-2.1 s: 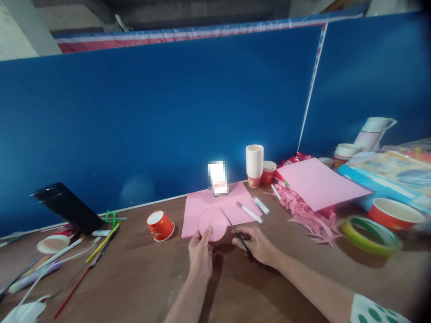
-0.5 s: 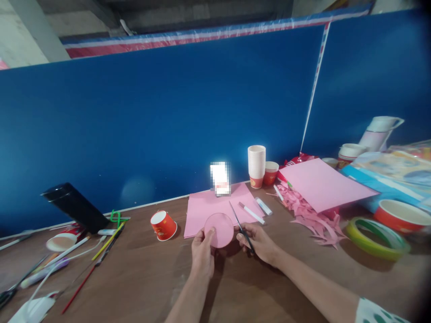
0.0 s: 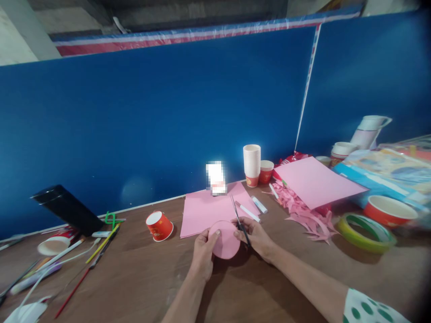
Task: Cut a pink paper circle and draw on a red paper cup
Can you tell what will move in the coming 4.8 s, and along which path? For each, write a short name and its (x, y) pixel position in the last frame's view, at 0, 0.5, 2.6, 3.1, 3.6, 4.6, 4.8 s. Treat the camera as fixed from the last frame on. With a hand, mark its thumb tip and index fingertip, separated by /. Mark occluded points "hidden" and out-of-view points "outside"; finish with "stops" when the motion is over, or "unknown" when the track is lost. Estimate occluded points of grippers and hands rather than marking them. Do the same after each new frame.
pink paper circle: (224, 240) (231, 226) (199, 216) (199, 216) (206, 217) stops
black-handled scissors: (240, 224) (248, 216) (233, 228) (228, 236) stops
left hand: (221, 231)/(221, 229) (207, 224)/(224, 231) (202, 225)/(200, 224) (202, 226)/(201, 224) (209, 226)/(208, 228) stops
right hand: (233, 235)/(233, 224) (239, 222)/(242, 214) (231, 234)/(227, 230) (229, 251)/(229, 244) stops

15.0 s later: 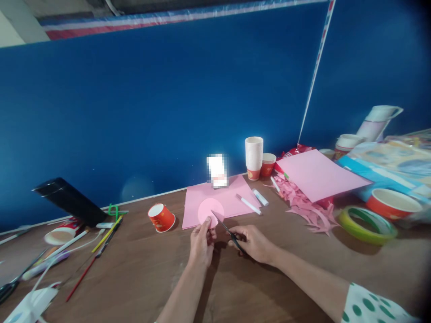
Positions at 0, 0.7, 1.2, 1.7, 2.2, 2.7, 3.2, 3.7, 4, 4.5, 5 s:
pink paper circle: (211, 212) (207, 211) (210, 212) (213, 212) (211, 211) (203, 217) (205, 214) stops
black-handled scissors: (232, 234) (238, 231) (242, 241) stops
left hand: (211, 218)/(211, 221) (209, 218)/(207, 219) (213, 219)/(210, 220) (217, 220)/(213, 220) (217, 220)/(215, 222) (212, 220)/(207, 222) (216, 220)/(218, 222) (225, 223)/(227, 231) (226, 223)/(224, 223) (230, 226)/(227, 224) (232, 227)/(230, 226)
right hand: (228, 245)/(224, 238) (250, 239)/(247, 234) (247, 243)/(239, 233) (266, 196)/(266, 192) (264, 199)/(263, 195) (265, 197)/(264, 193) (250, 210)/(250, 205) (254, 207)/(253, 206) stops

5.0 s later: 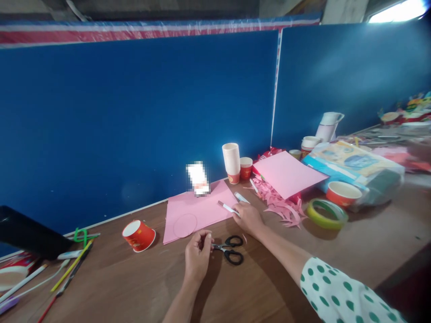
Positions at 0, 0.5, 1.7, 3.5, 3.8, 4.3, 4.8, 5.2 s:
white marker pen: (228, 208) (229, 208) (230, 207) (235, 211) (264, 200) (259, 216) (238, 217) (239, 219)
small brown marker cap: (220, 203) (221, 203) (223, 202) hidden (207, 205) (208, 208) (208, 211) (208, 211)
left hand: (213, 235)/(212, 234) (216, 236)/(216, 235) (222, 243)/(223, 245) (208, 187)/(213, 191) (211, 205)/(211, 202) (221, 221)/(222, 210) (235, 235)/(238, 230) (229, 241)/(233, 244)
right hand: (234, 212)/(234, 211) (234, 212)/(234, 211) (235, 211)/(235, 210) (238, 218)/(240, 221) (268, 207)/(266, 202) (268, 219)/(264, 220) (245, 222)/(242, 220) (246, 224)/(241, 223)

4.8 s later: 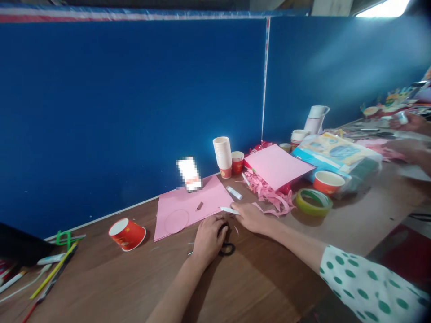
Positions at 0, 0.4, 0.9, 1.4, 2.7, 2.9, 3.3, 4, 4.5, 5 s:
white marker pen: (230, 210) (231, 212) (235, 194) (258, 181) (254, 200) (255, 197) (246, 205) (224, 209) stops
left hand: (226, 228)/(229, 223) (220, 234)/(224, 237) (228, 232)/(227, 220) (229, 233)/(230, 224) (226, 234)/(228, 227) (226, 234)/(228, 227) (226, 234)/(229, 227) (226, 233)/(228, 226) (229, 233)/(228, 224) (229, 233)/(227, 221)
right hand: (237, 215)/(233, 213) (237, 217)/(233, 216) (241, 198)/(237, 203) (253, 185)/(251, 186) (253, 205)/(257, 205) (253, 203)/(259, 202) (247, 208)/(248, 204) (224, 218)/(228, 211) stops

